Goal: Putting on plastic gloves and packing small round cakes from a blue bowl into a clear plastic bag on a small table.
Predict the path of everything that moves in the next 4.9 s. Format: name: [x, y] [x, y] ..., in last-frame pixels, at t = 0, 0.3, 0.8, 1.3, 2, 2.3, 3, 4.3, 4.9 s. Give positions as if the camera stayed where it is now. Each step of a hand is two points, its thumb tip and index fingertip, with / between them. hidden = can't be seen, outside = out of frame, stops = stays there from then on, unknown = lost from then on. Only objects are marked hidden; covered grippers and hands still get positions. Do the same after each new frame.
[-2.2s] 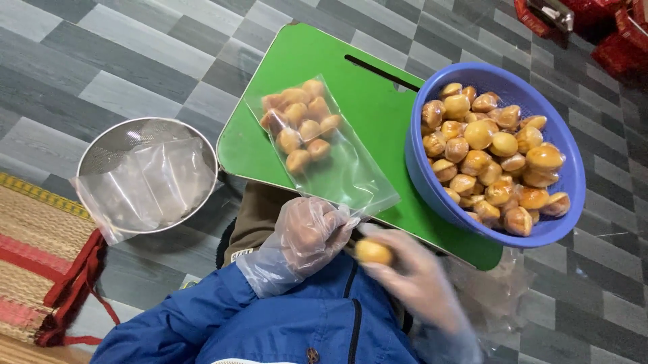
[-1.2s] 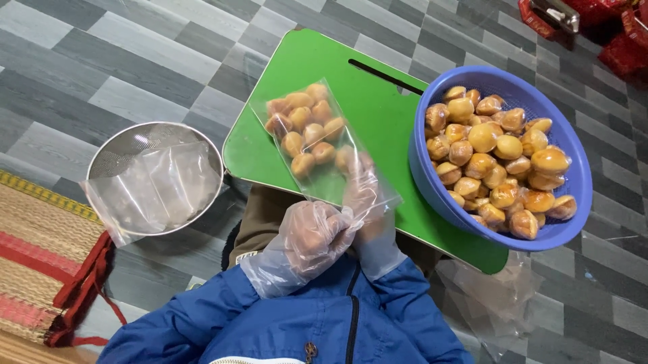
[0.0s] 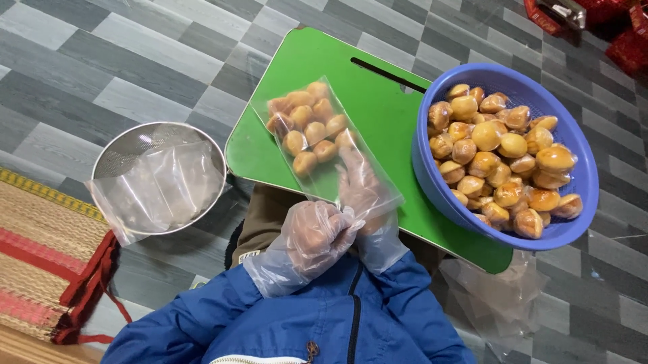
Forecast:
small round golden cake: [483, 164] [483, 164] [483, 164] [483, 164] [482, 169] [483, 187] [360, 221] [315, 181] [313, 176]
left hand: [356, 214]/[348, 224] [353, 214]/[348, 222] [356, 217]/[349, 221] [352, 209]/[345, 220] [352, 222]/[345, 229] [352, 221]/[349, 222] [352, 226]/[351, 224] [352, 220]/[352, 218] [360, 212]/[355, 213]
right hand: [339, 166]/[343, 147] [334, 160]/[340, 150] [342, 180]/[340, 154] [424, 206]/[411, 199] [465, 172]/[492, 157] [459, 193]/[488, 169] [345, 232]/[347, 206] [325, 176]/[321, 177] [320, 189]/[325, 167]

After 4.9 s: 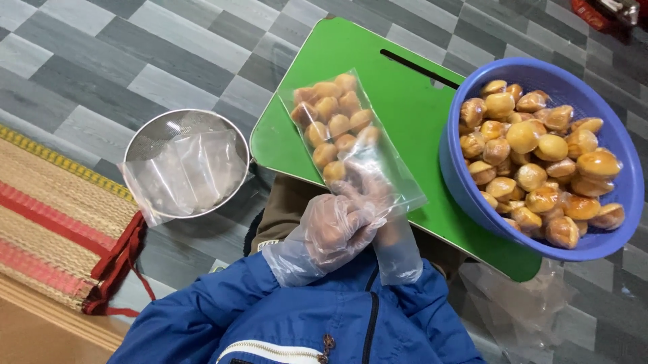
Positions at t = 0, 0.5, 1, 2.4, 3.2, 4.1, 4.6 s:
clear plastic bag of cakes: [352, 145] [357, 148] [361, 142] [358, 142] [361, 146] [376, 157] [376, 156]
small round golden cake: hidden hidden hidden [374, 204] [354, 168] [345, 165] [341, 166]
left hand: [379, 211]/[374, 212] [377, 221]/[375, 219] [385, 219]/[374, 219] [384, 219]/[373, 218] [374, 222]/[374, 222] [390, 228]/[376, 230] [390, 228]/[375, 229]
right hand: [341, 186]/[347, 164] [344, 195]/[345, 177] [431, 243]/[423, 235] [363, 217]/[372, 193] [348, 184]/[357, 158] [344, 169]/[355, 152] [337, 172]/[350, 150]

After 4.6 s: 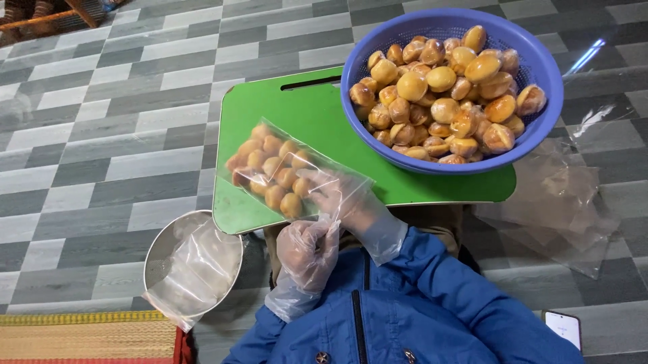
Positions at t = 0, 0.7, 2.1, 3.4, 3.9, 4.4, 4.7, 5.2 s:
clear plastic bag of cakes: [294, 172] [296, 173] [276, 178] [280, 179] [283, 179] [282, 178] [283, 179] [277, 181]
small round golden cake: hidden hidden [310, 182] [312, 169] [310, 170] [309, 176] stops
left hand: [340, 222]/[330, 229] [341, 226]/[332, 232] [324, 222]/[324, 224] [328, 227]/[326, 230] [331, 226]/[326, 230] [332, 227]/[324, 229] [330, 226]/[324, 232] [329, 230]/[321, 220]
right hand: [302, 193]/[301, 170] [423, 192]/[412, 174] [322, 189]/[317, 168] [309, 183]/[322, 166] [331, 193]/[326, 181] [428, 181]/[420, 175] [481, 129]/[500, 106] [496, 135]/[513, 125]

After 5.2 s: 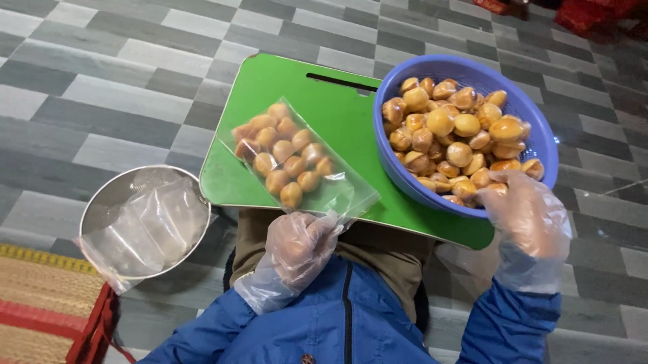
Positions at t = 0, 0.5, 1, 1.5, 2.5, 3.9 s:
clear plastic bag of cakes: [300, 167] [297, 169] [299, 177] [305, 179] [319, 183] [318, 185]
small round golden cake: [496, 191] [493, 210] [356, 241] [318, 213] [316, 214] [318, 221]
left hand: [332, 229]/[334, 217] [331, 229]/[330, 224] [334, 242]/[328, 245] unknown
right hand: [489, 191]/[500, 187] [479, 208]/[496, 192] [351, 250]/[349, 232] [324, 208]/[315, 212] [332, 212]/[320, 195] [318, 233]/[307, 202]

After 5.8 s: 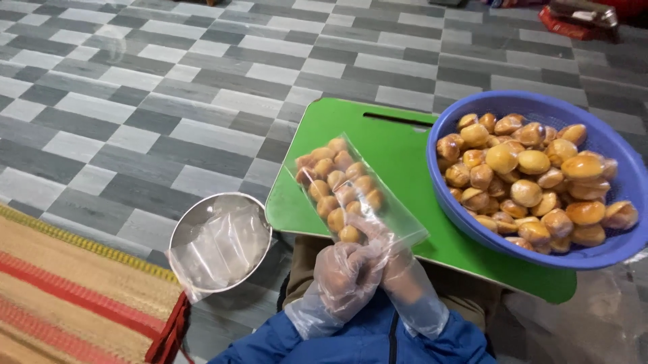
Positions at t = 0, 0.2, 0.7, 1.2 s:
right hand: [355, 178]/[318, 171] [367, 235]/[353, 220] [468, 194]/[473, 173] [467, 185]/[477, 162]

